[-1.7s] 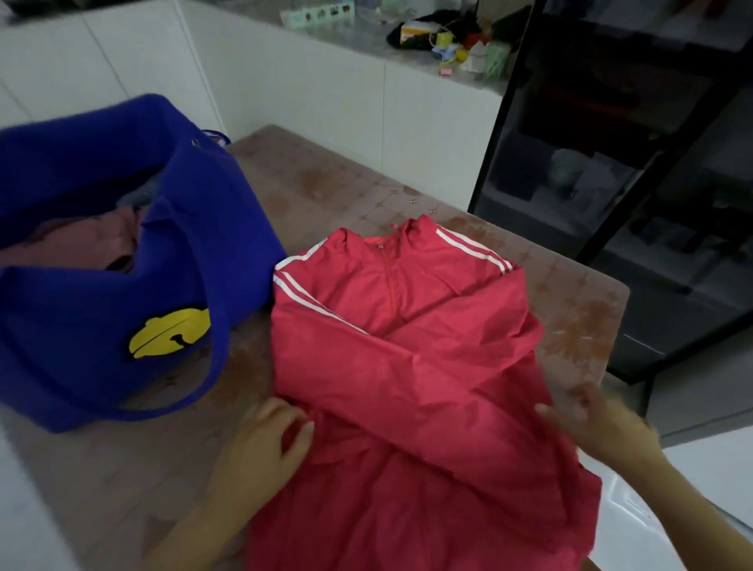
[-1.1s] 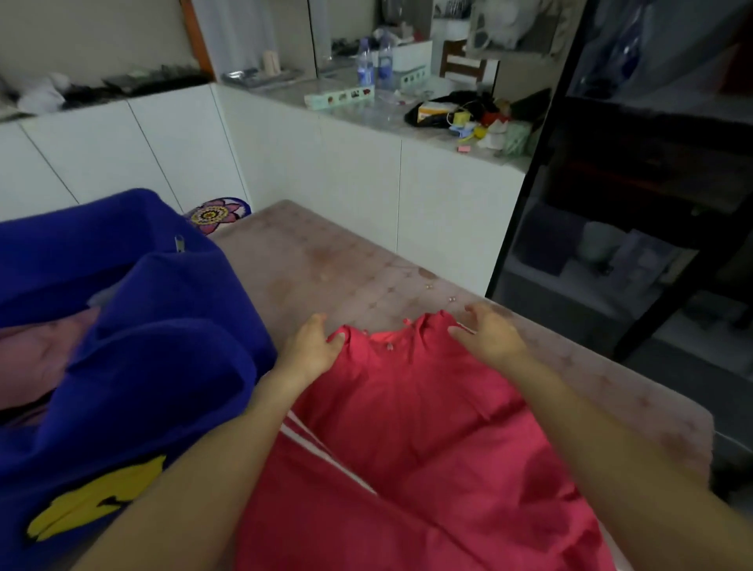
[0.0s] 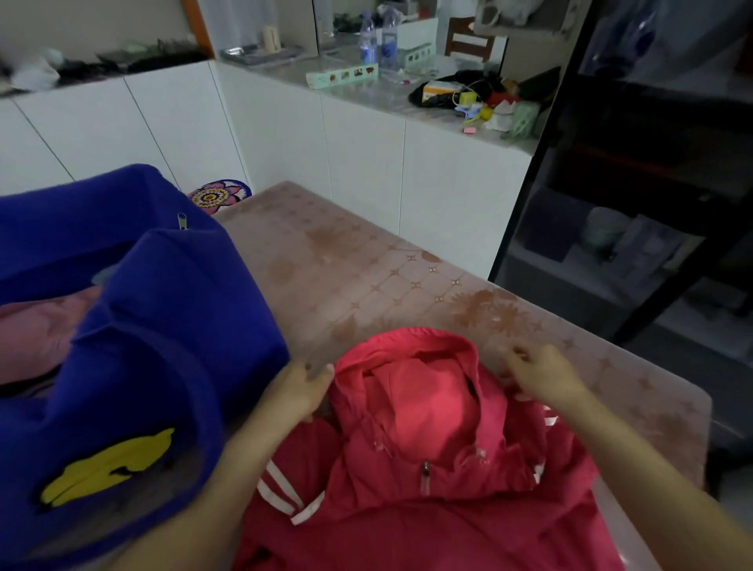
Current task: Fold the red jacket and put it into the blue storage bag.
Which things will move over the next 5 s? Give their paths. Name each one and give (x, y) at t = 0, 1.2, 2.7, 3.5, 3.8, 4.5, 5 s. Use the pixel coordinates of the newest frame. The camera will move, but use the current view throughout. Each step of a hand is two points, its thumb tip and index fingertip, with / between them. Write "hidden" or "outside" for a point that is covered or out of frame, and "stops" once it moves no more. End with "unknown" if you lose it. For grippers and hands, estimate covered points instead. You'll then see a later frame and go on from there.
red hooded jacket: (424, 500) (415, 422) outside outside outside outside outside
left hand: (328, 363)/(312, 368) (331, 266)/(353, 262) outside outside outside outside outside
right hand: (500, 347)/(498, 364) (501, 251)/(491, 234) outside outside outside outside outside

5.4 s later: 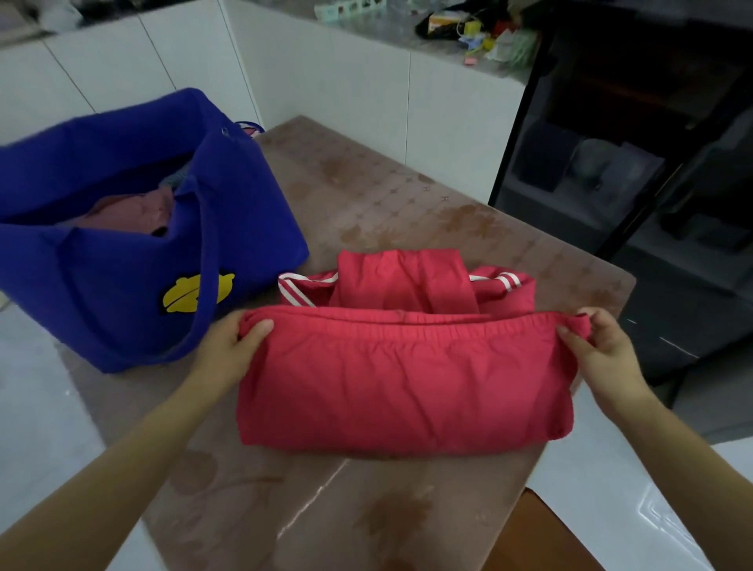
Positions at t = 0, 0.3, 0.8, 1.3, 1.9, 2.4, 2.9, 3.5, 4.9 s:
red hooded jacket: (406, 363) (404, 332) (399, 326) (405, 331) (409, 327) (402, 400) (425, 402) (482, 369) (482, 411)
left hand: (270, 316)/(266, 312) (282, 250)/(276, 257) (396, 324)/(400, 293) (375, 311)/(371, 279) (305, 345)/(275, 310) (276, 420)/(262, 411) (320, 397)/(293, 310) (575, 391)/(536, 305) (455, 452)/(396, 390)
right hand: (558, 327)/(567, 321) (533, 257)/(536, 250) (415, 295)/(421, 262) (408, 319)/(406, 285) (398, 409)/(390, 349) (414, 491)/(392, 440) (395, 435)/(389, 387) (522, 316)/(529, 287) (502, 364)/(522, 331)

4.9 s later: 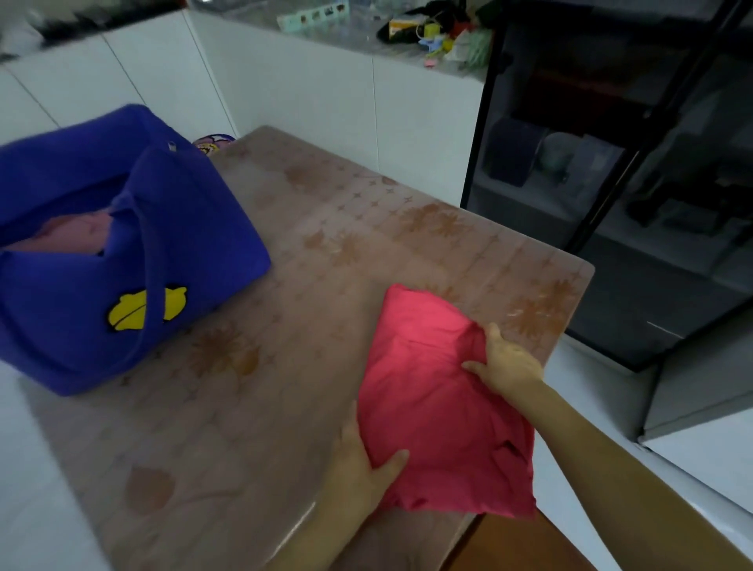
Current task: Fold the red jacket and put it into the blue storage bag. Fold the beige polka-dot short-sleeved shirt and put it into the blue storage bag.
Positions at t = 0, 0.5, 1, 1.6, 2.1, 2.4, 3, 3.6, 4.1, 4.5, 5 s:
red hooded jacket: (442, 410) (380, 461) (379, 462) (276, 481) (110, 488) outside (40, 190) (77, 229) (114, 242) (110, 238) (91, 214)
left hand: (410, 453)/(356, 394) (305, 424)/(264, 382) (323, 482)/(301, 470) (255, 484)/(193, 419) (92, 517)/outside outside outside (27, 271)/(34, 202) (79, 288)/(69, 230) (73, 290)/(63, 226) (40, 358)/(142, 282)
right hand: (463, 361)/(483, 327) (446, 471)/(472, 433) (417, 427)/(454, 411) (315, 462)/(304, 404) (125, 493)/(106, 424) outside (99, 160)/(65, 117) (104, 235)/(90, 169) (141, 269)/(133, 200) (159, 274)/(141, 208) (165, 394)/(207, 311)

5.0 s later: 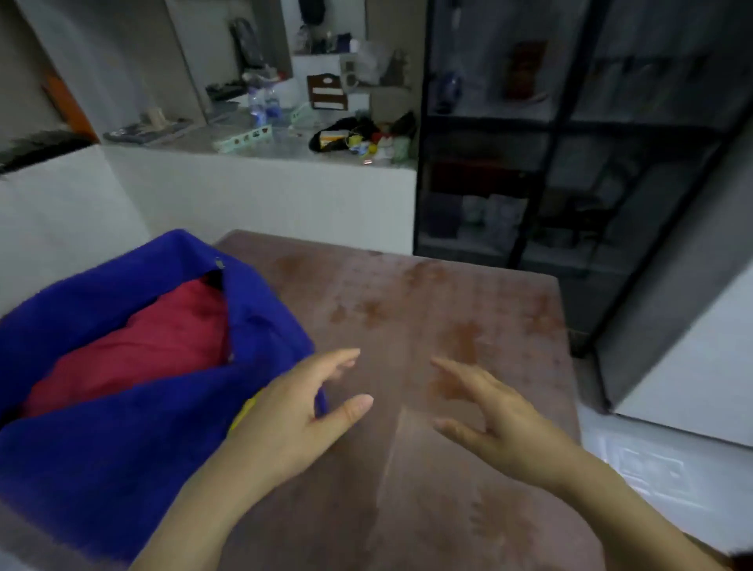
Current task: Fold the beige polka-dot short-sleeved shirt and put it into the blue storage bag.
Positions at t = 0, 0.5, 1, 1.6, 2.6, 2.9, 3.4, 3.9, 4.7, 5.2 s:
beige polka-dot shirt: hidden outside outside outside outside outside outside outside (729, 427) (610, 382)
left hand: (378, 408)/(368, 346) outside outside outside outside outside outside outside outside/(650, 281) outside/(487, 18)
right hand: (433, 424)/(423, 353) outside outside outside outside outside outside outside outside outside

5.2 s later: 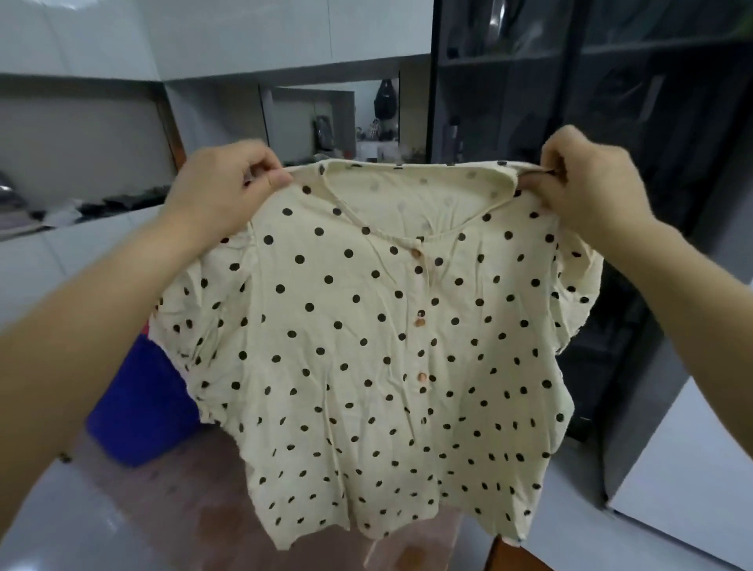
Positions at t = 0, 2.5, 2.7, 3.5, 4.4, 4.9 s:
beige polka-dot shirt: (382, 347) hidden (374, 485) (365, 480) stops

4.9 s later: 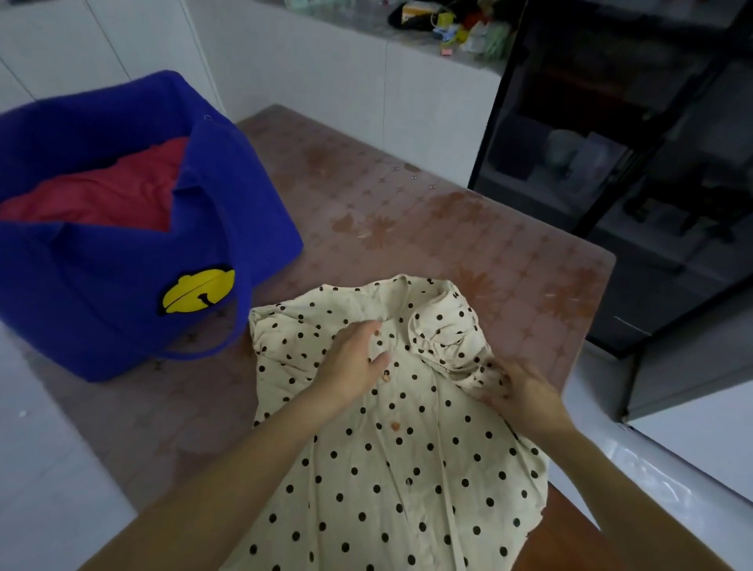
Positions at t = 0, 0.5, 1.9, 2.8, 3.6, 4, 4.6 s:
beige polka-dot shirt: (391, 430) (392, 426) (401, 474) (383, 506) (381, 456) (384, 396) (373, 380)
left hand: (390, 347)/(379, 319) (427, 298)/(415, 272) outside outside (217, 498)/(223, 501) (200, 361)/(204, 379) (283, 359)/(275, 339)
right hand: (477, 391)/(489, 361) (472, 433)/(460, 404) (597, 568)/(571, 539) (586, 568)/(587, 553) (565, 419)/(568, 441) (555, 318)/(550, 327) (461, 299)/(472, 290)

